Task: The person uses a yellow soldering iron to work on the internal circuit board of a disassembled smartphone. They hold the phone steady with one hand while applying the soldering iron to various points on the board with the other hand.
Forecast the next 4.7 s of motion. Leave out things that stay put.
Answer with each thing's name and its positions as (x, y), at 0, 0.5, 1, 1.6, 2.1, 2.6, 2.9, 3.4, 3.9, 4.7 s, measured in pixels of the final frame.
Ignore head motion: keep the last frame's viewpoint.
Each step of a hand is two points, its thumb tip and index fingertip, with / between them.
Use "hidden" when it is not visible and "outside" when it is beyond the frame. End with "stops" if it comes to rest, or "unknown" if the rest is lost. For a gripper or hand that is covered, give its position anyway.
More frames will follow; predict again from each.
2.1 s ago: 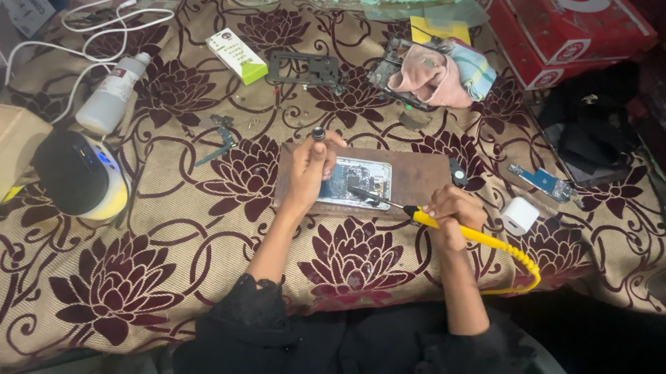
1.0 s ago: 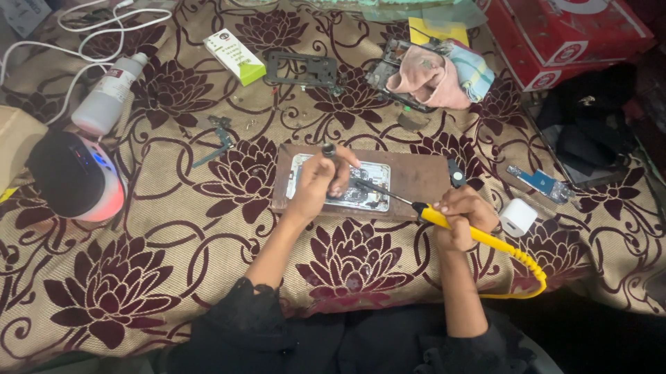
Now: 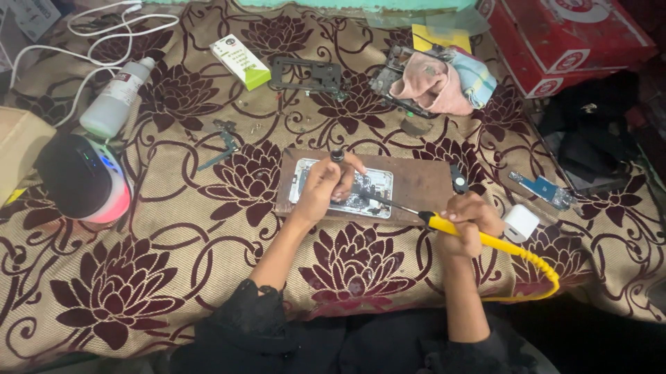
yellow soldering iron: (443, 224) (456, 228) (458, 226) (442, 225) (436, 223) (434, 226) stops
dark metal screwdriver: (338, 162) (334, 161) (325, 158) (315, 156) (316, 158) (312, 157) stops
left hand: (333, 163)/(362, 173) (331, 163)/(361, 172) (323, 159)/(352, 169) (301, 159)/(319, 182) (302, 162)/(321, 182) (302, 161)/(320, 182) (298, 158)/(318, 180) (300, 159)/(318, 180) (300, 157)/(320, 178) (297, 154)/(314, 179)
right hand: (465, 223)/(460, 219) (481, 222)/(473, 221) (484, 220)/(477, 219) (465, 218)/(460, 216) (459, 205)/(456, 208) (455, 213)/(456, 212) (455, 219)/(455, 215) (457, 223)/(453, 218) (452, 227)/(445, 226) (455, 228)/(452, 224)

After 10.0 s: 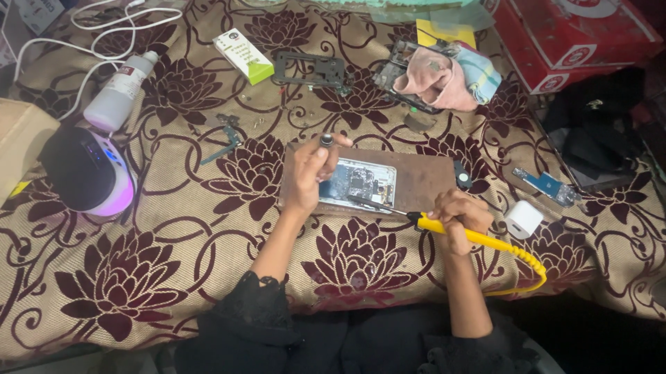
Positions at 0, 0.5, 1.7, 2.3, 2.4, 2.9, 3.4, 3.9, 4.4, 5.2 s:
left hand: (323, 149)/(348, 148) (323, 148)/(346, 143) (308, 152)/(323, 172) (305, 150)/(323, 172) (310, 150)/(324, 169) (313, 148)/(340, 155) (316, 147)/(344, 147) (309, 148)/(325, 165) (300, 144)/(317, 169) (307, 151)/(314, 172)

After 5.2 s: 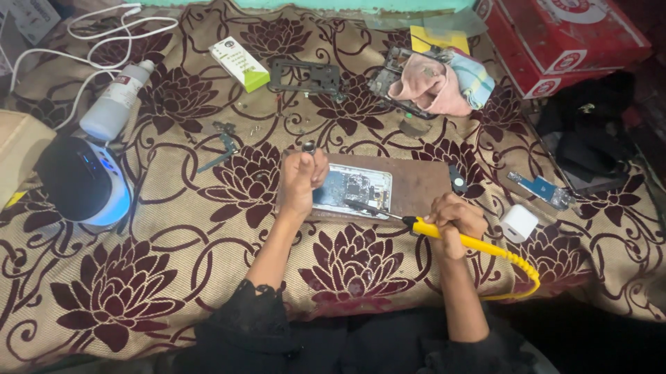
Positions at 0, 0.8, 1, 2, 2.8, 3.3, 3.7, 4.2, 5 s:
yellow soldering iron: (427, 230) (431, 226) (427, 227) (433, 228) stops
right hand: (445, 225)/(441, 222) (452, 220)/(449, 219) (447, 219)/(443, 220) (456, 223)/(453, 221) (453, 223)/(447, 222) (451, 225)/(446, 221) (453, 224)/(447, 219) (463, 218)/(458, 214) (458, 224)/(454, 221)

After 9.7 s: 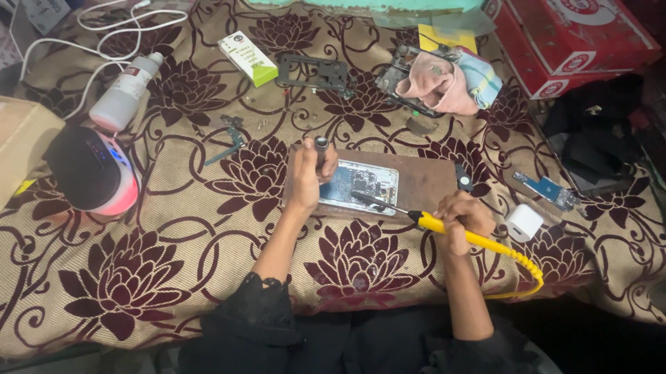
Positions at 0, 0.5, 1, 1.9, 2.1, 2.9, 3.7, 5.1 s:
right hand: (453, 219)/(451, 217) (454, 220)/(449, 215) (455, 222)/(452, 219) (454, 223)/(452, 217) (461, 220)/(459, 216) (457, 222)/(455, 219) (458, 223)/(456, 217) (466, 219)/(463, 215)

